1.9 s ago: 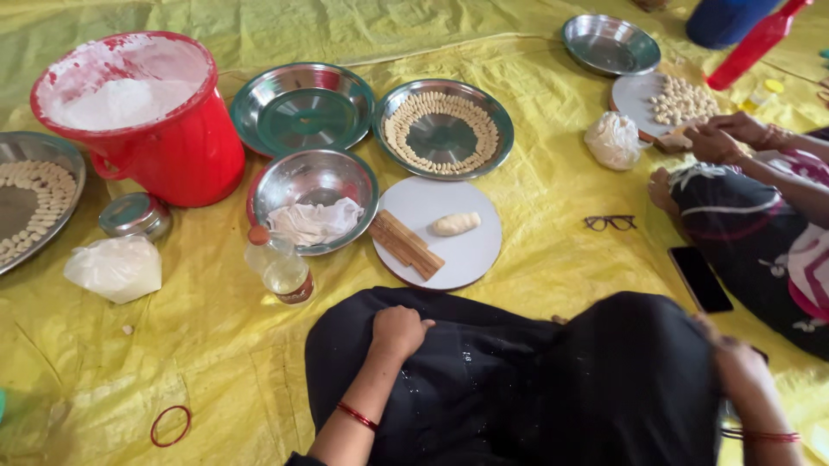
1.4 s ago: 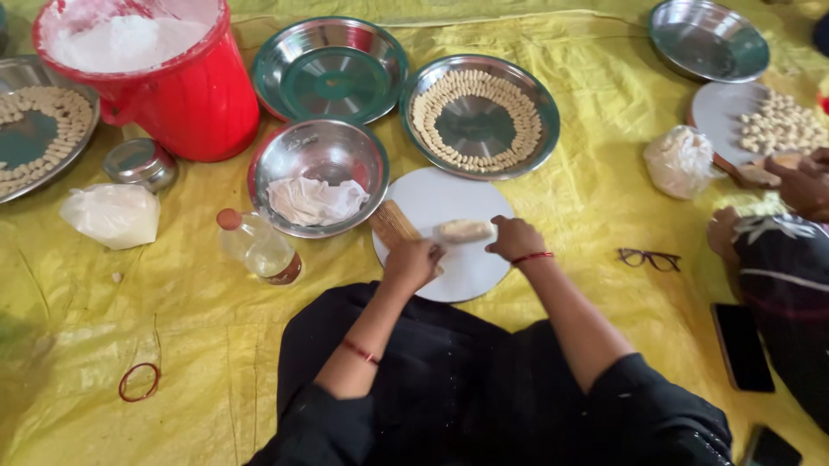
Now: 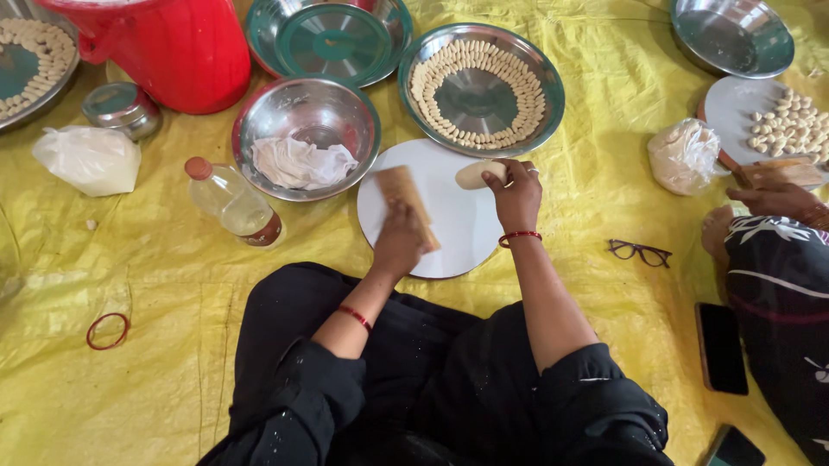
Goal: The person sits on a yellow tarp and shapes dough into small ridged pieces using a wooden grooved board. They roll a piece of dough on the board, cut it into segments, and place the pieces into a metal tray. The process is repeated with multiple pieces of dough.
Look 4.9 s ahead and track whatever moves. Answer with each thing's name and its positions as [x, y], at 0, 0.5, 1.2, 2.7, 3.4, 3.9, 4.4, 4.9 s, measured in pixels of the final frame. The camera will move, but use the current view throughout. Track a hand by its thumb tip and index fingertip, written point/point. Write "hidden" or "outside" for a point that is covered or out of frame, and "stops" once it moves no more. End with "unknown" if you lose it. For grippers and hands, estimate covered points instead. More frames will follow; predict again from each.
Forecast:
dough log: [479, 175] [452, 192] [447, 226] [427, 214] [447, 220] [440, 219] [424, 220] [423, 187]
grooved wooden board: [407, 207] [438, 200] stops
left hand: [432, 244]/[409, 204] [464, 220]/[448, 187] [455, 227]/[466, 189] [415, 224]/[420, 227] [452, 229]/[460, 205] [377, 149]/[424, 136] [362, 160]/[394, 141] [390, 155]/[429, 156]
right hand: [485, 174]/[496, 162] [452, 176]/[461, 168] [447, 159]/[440, 162] [422, 180]/[402, 193] [460, 146]/[455, 177] [378, 169]/[414, 137] [346, 198]/[381, 145] [410, 109]/[442, 97]

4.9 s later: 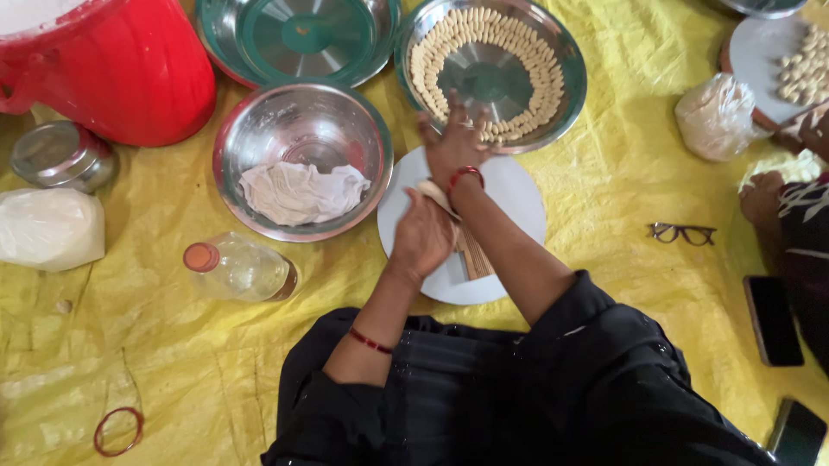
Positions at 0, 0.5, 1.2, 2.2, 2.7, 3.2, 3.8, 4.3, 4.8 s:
dough log: [438, 199] [432, 233] [463, 218] [502, 230] [493, 236] [488, 239] [474, 225] [467, 219] [424, 218]
left hand: [405, 184]/[450, 175] [386, 168]/[402, 182] [490, 241]/[487, 227] [500, 252]/[487, 242] [492, 253]/[479, 245] [508, 264]/[499, 250] [473, 216]/[487, 238] [482, 210]/[484, 206] [437, 188]/[433, 222]
right hand: [419, 120]/[453, 95] [441, 254]/[455, 203] [475, 195]/[481, 182] [547, 149]/[537, 187] [527, 160]/[526, 196] [525, 151]/[508, 190] [536, 153]/[481, 161] [473, 196]/[466, 193] [464, 234]/[465, 221]

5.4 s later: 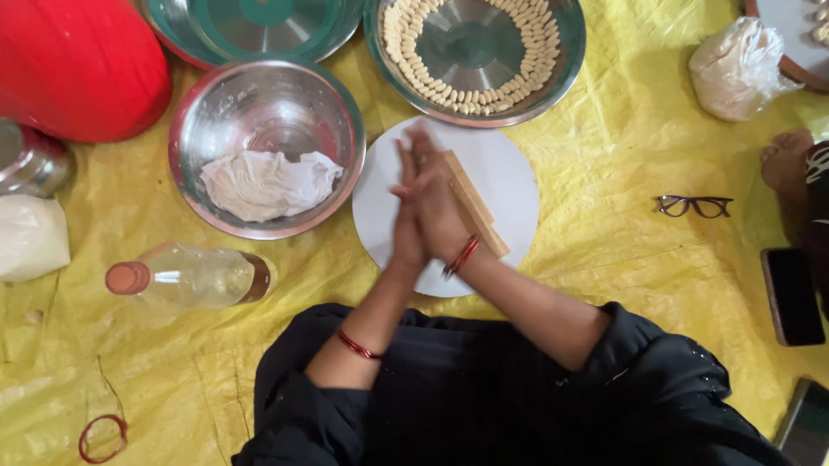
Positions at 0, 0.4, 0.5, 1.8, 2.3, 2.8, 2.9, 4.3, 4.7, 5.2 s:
dough log: [425, 214] [428, 250] [432, 248] hidden [451, 263] [463, 323] [459, 311] [422, 185] [414, 187] [411, 195]
grooved wooden board: [469, 207] [469, 207] [469, 207] [469, 207] [469, 207] [469, 207] [469, 207] [454, 215] stops
left hand: [391, 185]/[402, 139] [355, 185]/[391, 142] [358, 188]/[395, 141] [344, 168]/[382, 133] [374, 181]/[413, 156] [508, 287]/[518, 287] [504, 308]/[508, 308] [435, 192]/[431, 184] [441, 189]/[436, 184] [439, 184]/[440, 190]
right hand: [403, 177]/[420, 124] [385, 174]/[419, 116] [404, 163]/[433, 106] [348, 229]/[384, 151] [391, 156]/[427, 90] [545, 74]/[577, 42] [569, 73]/[582, 53] [461, 211]/[471, 175] [441, 189]/[429, 174] [448, 183]/[433, 179]

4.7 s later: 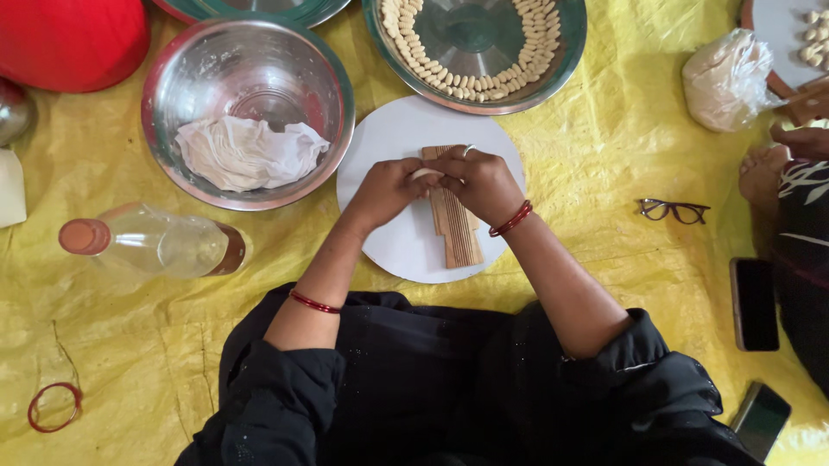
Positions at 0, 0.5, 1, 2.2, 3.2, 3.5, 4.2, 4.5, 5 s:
dough log: [412, 179] [408, 186] [392, 212] [408, 178] [396, 194] [402, 197] [389, 210] [389, 210] [399, 191]
left hand: [439, 181]/[434, 176] [437, 176]/[438, 182] [438, 187]/[429, 205] [419, 154]/[419, 142] [426, 156]/[429, 140] [436, 175]/[436, 179] [427, 176]/[434, 185] [423, 181]/[421, 194] [417, 152]/[429, 170]
right hand: [440, 181]/[427, 165] [446, 176]/[432, 170] [442, 193]/[438, 190] [432, 219]/[445, 168] [424, 191]/[421, 171] [436, 173]/[434, 164] [435, 187]/[420, 167] [441, 185]/[438, 185] [503, 148]/[508, 148]

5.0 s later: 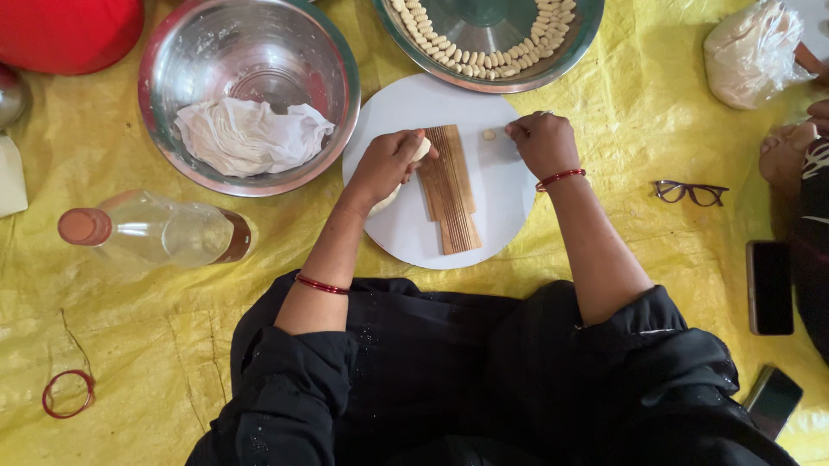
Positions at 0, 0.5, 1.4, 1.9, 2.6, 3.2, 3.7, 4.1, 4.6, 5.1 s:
dough log: [402, 175] [401, 175] [405, 181] [396, 194] [405, 185] [398, 183] [406, 178] [396, 195] [397, 184] [385, 198]
left hand: [420, 135]/[433, 153] [420, 139]/[410, 101] [432, 150]/[425, 107] [430, 147]/[432, 165] [435, 161]/[427, 179] [434, 155]/[439, 169] [432, 145]/[431, 116] [435, 152]/[433, 125] [428, 157]/[424, 177] [430, 159]/[423, 178]
right hand: [509, 131]/[513, 131] [487, 148]/[483, 142] [432, 170]/[423, 142] [442, 160]/[421, 137] [455, 154]/[456, 158] [532, 131]/[522, 128] [499, 127]/[488, 120] [430, 169]/[435, 155] [435, 159]/[423, 149] [442, 166]/[427, 148]

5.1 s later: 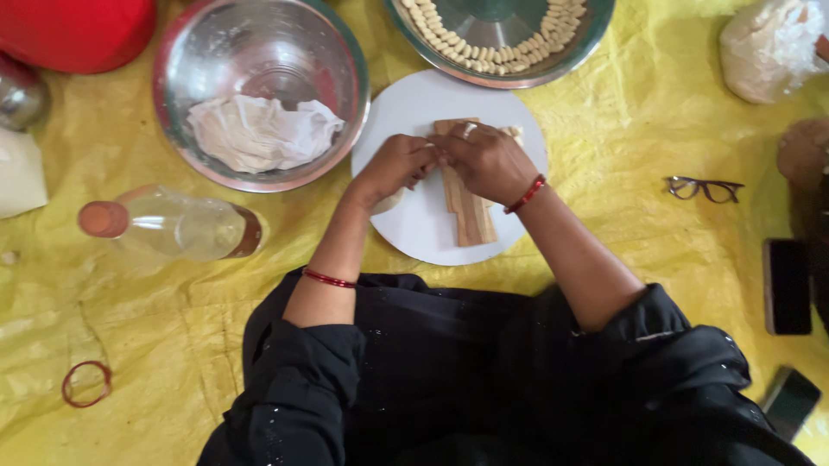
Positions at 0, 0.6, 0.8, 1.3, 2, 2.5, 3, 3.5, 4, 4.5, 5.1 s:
dough log: [394, 192] [408, 176] [412, 164] [417, 165] [492, 194] [519, 227] [537, 234] [523, 239] [532, 208] [533, 226] [531, 234]
small ridged dough piece: hidden hidden [547, 129] [538, 137] [572, 146] hidden hidden hidden hidden hidden hidden
left hand: [439, 152]/[432, 171] [444, 154]/[435, 173] [440, 140]/[436, 161] [430, 148]/[423, 145] [513, 233]/[502, 214] [535, 266]/[507, 243] [533, 233]/[524, 215] [523, 225]/[504, 224] [534, 238]/[517, 226] [532, 242]/[513, 240] [527, 254]/[512, 246]
right hand: [451, 159]/[435, 141] [493, 130]/[488, 140] [560, 119]/[553, 130] [539, 129]/[545, 143] [510, 138]/[470, 166] [590, 124]/[572, 172] [580, 162]/[572, 208] [576, 174]/[573, 218] [551, 191]/[530, 180] [580, 137]/[570, 200] [599, 129]/[569, 190]

